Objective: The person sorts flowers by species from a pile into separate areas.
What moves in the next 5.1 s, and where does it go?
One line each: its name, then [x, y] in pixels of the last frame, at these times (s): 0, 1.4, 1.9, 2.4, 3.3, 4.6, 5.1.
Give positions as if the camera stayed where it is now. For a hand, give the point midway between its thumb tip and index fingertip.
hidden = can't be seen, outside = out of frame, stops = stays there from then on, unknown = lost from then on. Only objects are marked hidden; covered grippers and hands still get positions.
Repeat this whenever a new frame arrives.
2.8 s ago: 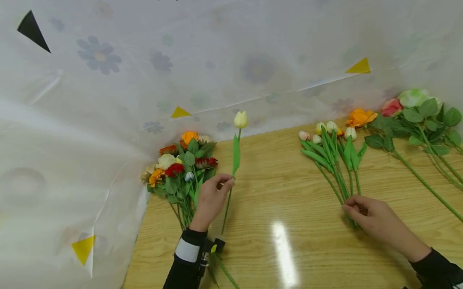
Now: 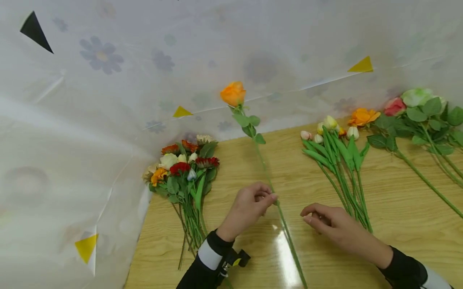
orange rose: [262, 161] hidden [428, 146] stops
red carnation: [184, 197] [183, 198] [183, 199] [210, 189] [282, 181] hidden hidden
left hand: [277, 196] [194, 214] [189, 218] [214, 198] [288, 192] [201, 218] [202, 214]

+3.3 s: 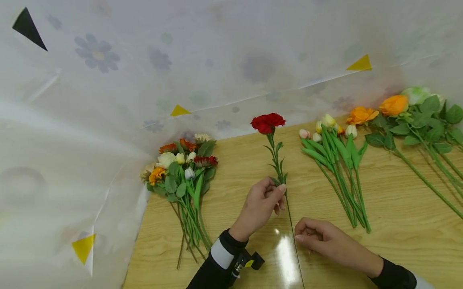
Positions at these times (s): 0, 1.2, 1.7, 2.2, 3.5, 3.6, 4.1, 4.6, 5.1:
red carnation: [281, 181] hidden hidden [447, 147] stops
light blue tulip: [197, 201] [195, 202] [196, 200] [211, 190] [287, 183] [300, 173] [323, 173] stops
left hand: [286, 191] [199, 218] [200, 214] [216, 197] [274, 195] [258, 193] [205, 204] [198, 202] [203, 200]

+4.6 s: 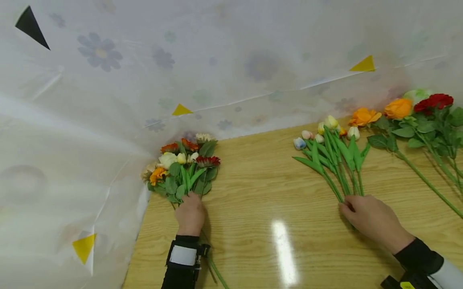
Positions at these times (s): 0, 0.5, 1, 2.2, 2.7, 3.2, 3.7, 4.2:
dark red gerbera: [205, 185] [210, 182] [250, 173] [271, 169] [266, 174] stops
cream white rose: [181, 190] [181, 190] [181, 190] [181, 190] [182, 192] [183, 186] [224, 179] [274, 176]
left hand: [199, 202] [205, 201] [249, 185] [215, 198] [194, 216] [194, 210] [235, 195] [283, 194]
right hand: [349, 211] [343, 215] [321, 221] [284, 210] [287, 219] [300, 225] [289, 232] [289, 235]

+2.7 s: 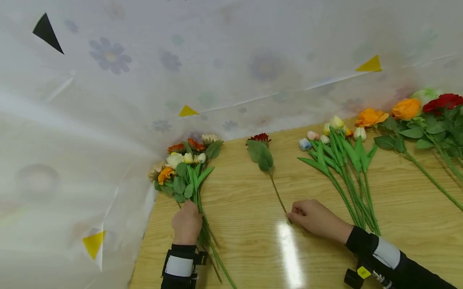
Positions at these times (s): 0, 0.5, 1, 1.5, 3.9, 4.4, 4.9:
cream white rose: [188, 192] [189, 186] [230, 179] [280, 176] [445, 152] stops
orange carnation: [179, 197] [179, 197] [179, 197] [179, 197] [197, 177] [182, 177] [209, 169]
left hand: [200, 215] [200, 209] [240, 195] [288, 194] [199, 175] [188, 177] [207, 169]
right hand: [292, 219] [305, 226] [294, 232] [294, 235] unknown

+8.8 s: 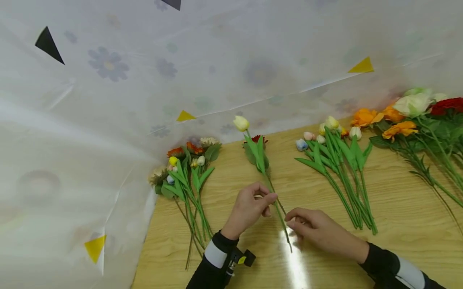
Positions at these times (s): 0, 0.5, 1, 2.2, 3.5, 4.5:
pale yellow tulip: [265, 175] [288, 173] [281, 177] [300, 170] stops
white tulip: [198, 189] [198, 189] [198, 189] [210, 174] [309, 159] [314, 169]
left hand: [276, 198] [264, 193] [209, 196] [217, 197] [231, 191] [199, 209]
right hand: [292, 224] [297, 216] [294, 216] [305, 206] [326, 202] [337, 209]

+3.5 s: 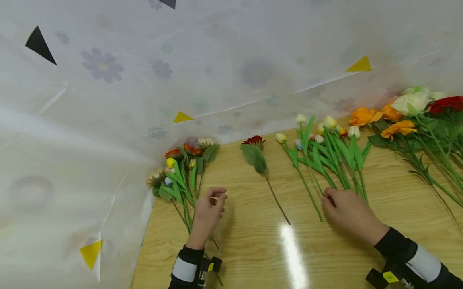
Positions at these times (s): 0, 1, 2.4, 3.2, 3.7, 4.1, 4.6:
white tulip: [307, 160] [313, 170] stops
pale yellow tulip: [192, 189] [192, 190] [280, 179] [324, 170] stops
pinkish white tulip: [184, 193] [184, 193] [184, 193] [184, 193] [184, 193] [185, 191] [188, 175]
bright yellow tulip: [188, 194] [188, 194] [188, 194] [188, 194] [188, 195] [188, 194] [208, 180]
left hand: [229, 193] [197, 212] [291, 206] [209, 211] [203, 222] [201, 215] [203, 203]
right hand: [325, 203] [337, 210] [302, 231] [334, 210] stops

